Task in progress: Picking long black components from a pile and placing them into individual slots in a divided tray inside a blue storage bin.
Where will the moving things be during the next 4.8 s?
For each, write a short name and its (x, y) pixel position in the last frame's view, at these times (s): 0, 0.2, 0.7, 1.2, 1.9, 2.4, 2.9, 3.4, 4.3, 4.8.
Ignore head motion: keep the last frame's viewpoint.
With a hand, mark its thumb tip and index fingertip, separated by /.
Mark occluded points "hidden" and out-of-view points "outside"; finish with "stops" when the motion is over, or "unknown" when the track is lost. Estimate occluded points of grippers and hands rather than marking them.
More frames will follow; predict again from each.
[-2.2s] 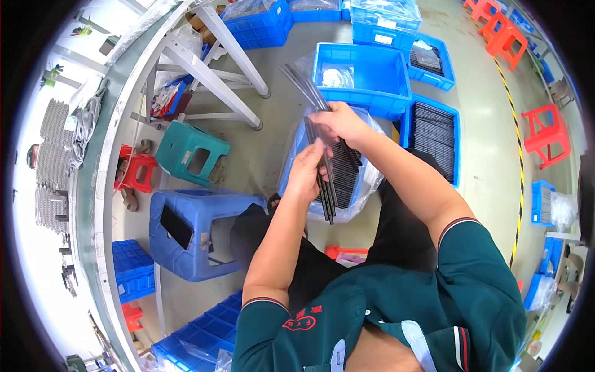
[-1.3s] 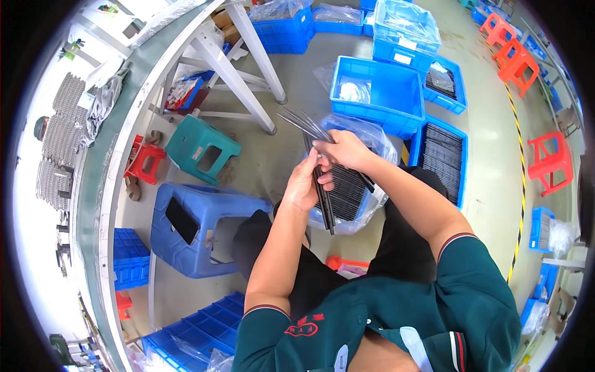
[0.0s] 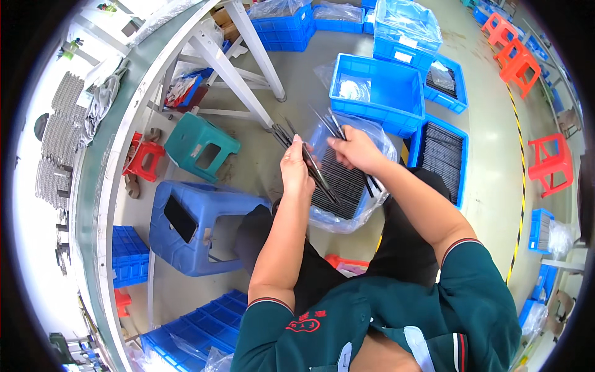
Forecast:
bundle of black rods: (306, 164) (322, 176) (324, 187) (320, 183) (296, 164) (318, 167) (326, 179) (327, 191) (315, 177) (304, 168)
bundle of black rods: (348, 149) (347, 145) (381, 110) (335, 149) (357, 175) (347, 169) (349, 148) (383, 111) (347, 156) (351, 172)
small metal ring gauge: hidden hidden (329, 165) (316, 154) hidden hidden hidden (329, 167) (311, 150) hidden
left hand: (295, 137)/(306, 148) (318, 142)/(327, 158) (324, 155)/(331, 173) (309, 145)/(318, 163) (273, 136)/(288, 143) (312, 138)/(323, 150) (317, 142)/(327, 158) (322, 156)/(330, 176) (301, 142)/(312, 155) (285, 138)/(300, 145)
right hand: (328, 139)/(336, 144) (326, 131)/(336, 141) (367, 89)/(372, 97) (315, 143)/(322, 152) (331, 168)/(338, 168) (322, 145)/(327, 154) (325, 130)/(332, 140) (373, 85)/(373, 95) (321, 143)/(329, 150) (326, 158)/(329, 158)

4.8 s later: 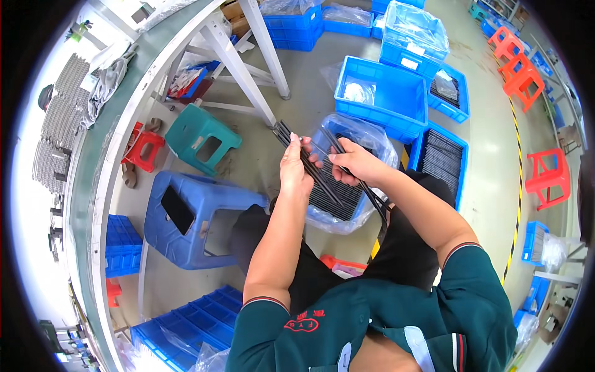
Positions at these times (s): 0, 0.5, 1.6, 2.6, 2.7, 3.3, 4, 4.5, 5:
bundle of black rods: (308, 166) (315, 165) (311, 164) (330, 190) (327, 182) (314, 174) (308, 172) (309, 168) (306, 164)
bundle of black rods: (355, 173) (353, 174) (358, 177) (389, 116) (370, 135) (346, 155) (362, 155) (361, 171) (355, 179)
small metal ring gauge: hidden hidden hidden (332, 162) (327, 158) (312, 149) (306, 148) (305, 140) hidden
left hand: (291, 134)/(305, 143) (305, 136)/(318, 145) (305, 134)/(317, 142) (326, 153)/(334, 168) (320, 148)/(331, 165) (304, 141)/(314, 154) (295, 136)/(306, 156) (295, 134)/(313, 142) (294, 132)/(308, 142)
right hand: (331, 157)/(334, 157) (327, 156)/(329, 161) (333, 161)/(336, 163) (376, 86)/(378, 99) (352, 106)/(357, 118) (325, 142)/(331, 149) (342, 156)/(351, 150) (332, 157)/(336, 162) (325, 156)/(329, 167)

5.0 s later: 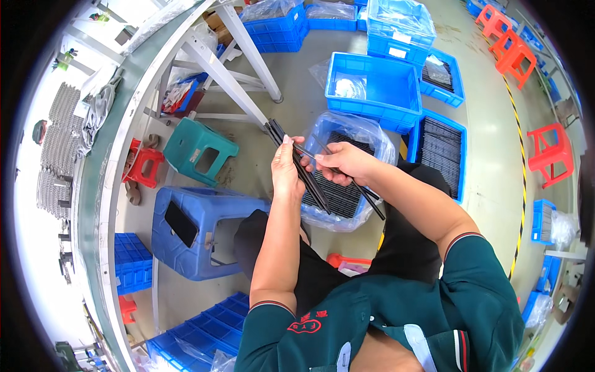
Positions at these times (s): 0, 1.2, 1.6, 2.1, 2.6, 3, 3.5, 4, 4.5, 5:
bundle of black rods: (298, 167) (331, 187) (325, 182) (311, 177) (294, 171) (297, 168) (321, 172) (329, 187) (325, 183) (346, 121)
bundle of black rods: (350, 178) (361, 108) (352, 135) (346, 156) (342, 176) (338, 178) (338, 173) (339, 125) hidden hidden
small metal ring gauge: hidden (337, 163) (320, 156) (304, 149) (279, 146) (294, 149) (313, 154) (333, 159) (322, 157) (272, 148)
left hand: (283, 137)/(298, 145) (331, 153)/(338, 169) (314, 147)/(326, 165) (292, 141)/(306, 155) (270, 140)/(286, 148) (273, 139)/(291, 144) (305, 139)/(317, 147) (328, 150)/(335, 165) (317, 147)/(328, 162) (265, 144)/(280, 154)
right hand: (316, 158)/(321, 167) (353, 83)/(352, 95) (331, 110)/(335, 124) (317, 132)/(317, 139) (328, 165)/(328, 177) (327, 173)/(329, 183) (317, 153)/(321, 169) (343, 90)/(341, 102) (315, 141)/(332, 150) (339, 87)/(343, 96)

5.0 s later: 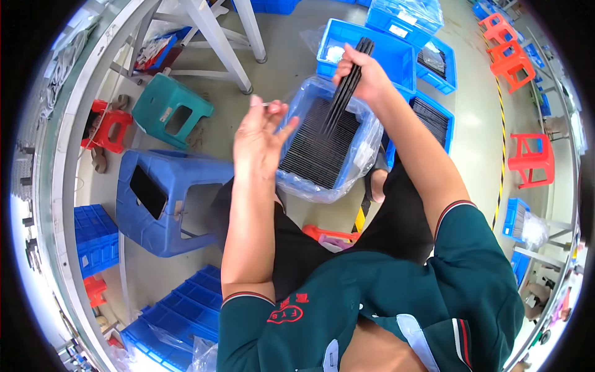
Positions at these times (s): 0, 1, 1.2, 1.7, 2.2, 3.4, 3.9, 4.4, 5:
bundle of black rods: (348, 86) (339, 118) (339, 118) (342, 115) (340, 114) hidden hidden hidden hidden
small metal ring gauge: (265, 104) (230, 133) (229, 133) (231, 137) (229, 140) (268, 119) (307, 107) (315, 109) (319, 111)
left hand: (257, 99)/(273, 112) (216, 121)/(243, 144) (216, 121)/(243, 145) (215, 125)/(245, 149) (213, 128)/(243, 152) (258, 104)/(275, 132) (300, 96)/(313, 115) (308, 98)/(318, 115) (312, 100)/(323, 116)
right hand: (345, 49)/(349, 60) (325, 116)/(333, 108) (326, 118)/(334, 109) (337, 113)/(339, 111) (338, 113)/(339, 112) (368, 118)/(366, 114) (420, 174)/(419, 170) (399, 173)/(399, 171) (410, 175)/(406, 166)

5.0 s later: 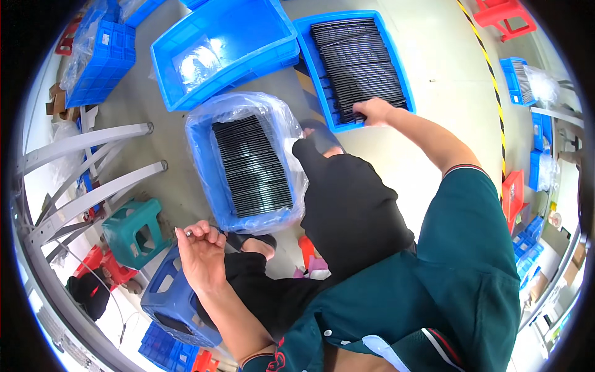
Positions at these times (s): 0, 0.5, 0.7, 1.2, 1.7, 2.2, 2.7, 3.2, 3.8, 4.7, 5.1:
bundle of black rods: (370, 113) (371, 108) (372, 101) (312, 64) (208, 246) (209, 246) (203, 251) (200, 254) (191, 234) (167, 147) (190, 230)
small metal ring gauge: (189, 233) (190, 232) (190, 235) (165, 247) (152, 267) (157, 267) (154, 271) (157, 270) (173, 272) (199, 274) (194, 262)
left hand: (175, 231)/(195, 235) (177, 231)/(196, 234) (176, 234)/(195, 238) (154, 248)/(172, 246) (146, 270)/(158, 263) (150, 270)/(163, 263) (148, 276)/(159, 267) (151, 275)/(161, 267) (162, 256)/(180, 251) (191, 272)/(209, 267) (184, 265)/(204, 267)
right hand: (368, 122)/(357, 114) (382, 113)/(383, 106) (376, 110)/(382, 104) (298, 81)/(309, 80) (209, 273)/(218, 266) (209, 271)/(218, 264) (205, 274)/(213, 268) (201, 276)/(210, 269) (181, 252)/(192, 249) (144, 184)/(164, 174) (188, 255)/(191, 236)

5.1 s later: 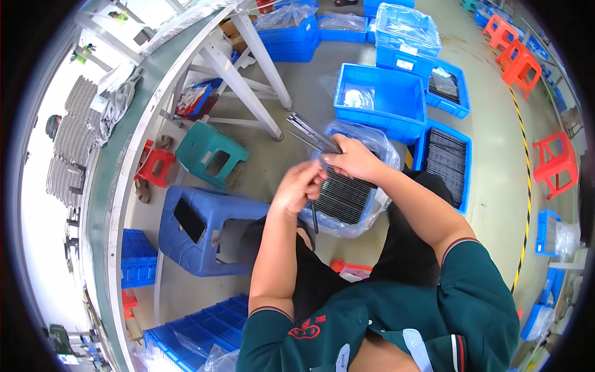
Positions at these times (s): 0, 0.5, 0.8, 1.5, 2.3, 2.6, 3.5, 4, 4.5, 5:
bundle of black rods: (333, 151) (335, 165) (336, 163) (345, 140) (341, 140) (329, 146) (350, 162) (345, 171) (351, 141) (388, 102)
small bunch of black rods: (313, 200) (291, 171) (296, 168) (325, 184) (334, 197) (327, 192) (301, 167) (296, 162) (316, 172) (331, 200)
small metal ring gauge: (322, 165) (282, 148) (294, 146) (313, 157) (336, 171) (329, 166) (288, 145) (305, 154) (323, 165) (342, 177)
left hand: (315, 159)/(321, 175) (273, 146)/(288, 149) (286, 143)/(300, 148) (311, 147)/(318, 161) (331, 165)/(335, 181) (321, 158)/(328, 174) (281, 141)/(295, 145) (294, 139)/(303, 150) (307, 142)/(316, 155) (339, 167)/(342, 185)
right hand: (324, 157)/(330, 154) (326, 175)/(331, 172) (325, 171)/(332, 170) (330, 143)/(334, 148) (328, 133)/(337, 144) (318, 148)/(327, 153) (329, 164)/(340, 165) (325, 163)/(335, 171) (334, 137)/(339, 141) (372, 85)/(375, 97)

